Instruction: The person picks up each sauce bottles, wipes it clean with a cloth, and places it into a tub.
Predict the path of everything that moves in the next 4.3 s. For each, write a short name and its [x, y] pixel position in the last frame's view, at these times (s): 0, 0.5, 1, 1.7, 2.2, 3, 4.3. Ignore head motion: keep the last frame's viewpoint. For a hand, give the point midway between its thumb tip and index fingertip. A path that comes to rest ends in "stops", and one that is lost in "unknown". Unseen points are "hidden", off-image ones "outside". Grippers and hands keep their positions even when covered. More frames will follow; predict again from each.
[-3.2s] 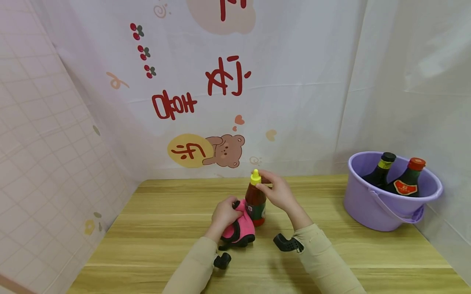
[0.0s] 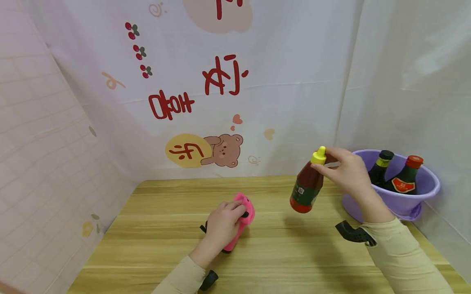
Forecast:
red sauce bottle with yellow cap: [308, 184] [359, 149] [387, 139] [379, 163] [373, 173] [373, 178] [381, 168]
pink and black cloth: [240, 222] [245, 223] [252, 226] [260, 228] [261, 228] [261, 227] [220, 215]
left hand: [244, 215] [251, 218] [258, 220] [263, 221] [265, 222] [265, 222] [223, 209]
right hand: [318, 161] [381, 120] [413, 104] [391, 142] [381, 162] [379, 169] [345, 170]

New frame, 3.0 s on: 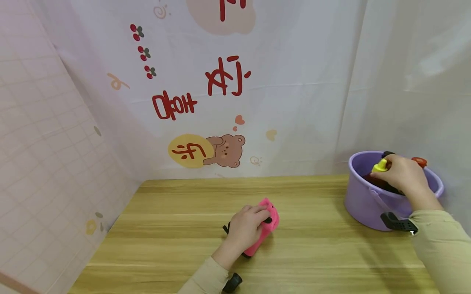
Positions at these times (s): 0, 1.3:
red sauce bottle with yellow cap: [375, 179] [383, 169]
pink and black cloth: [263, 227] [221, 215]
left hand: [267, 222] [225, 209]
right hand: [381, 170] [347, 170]

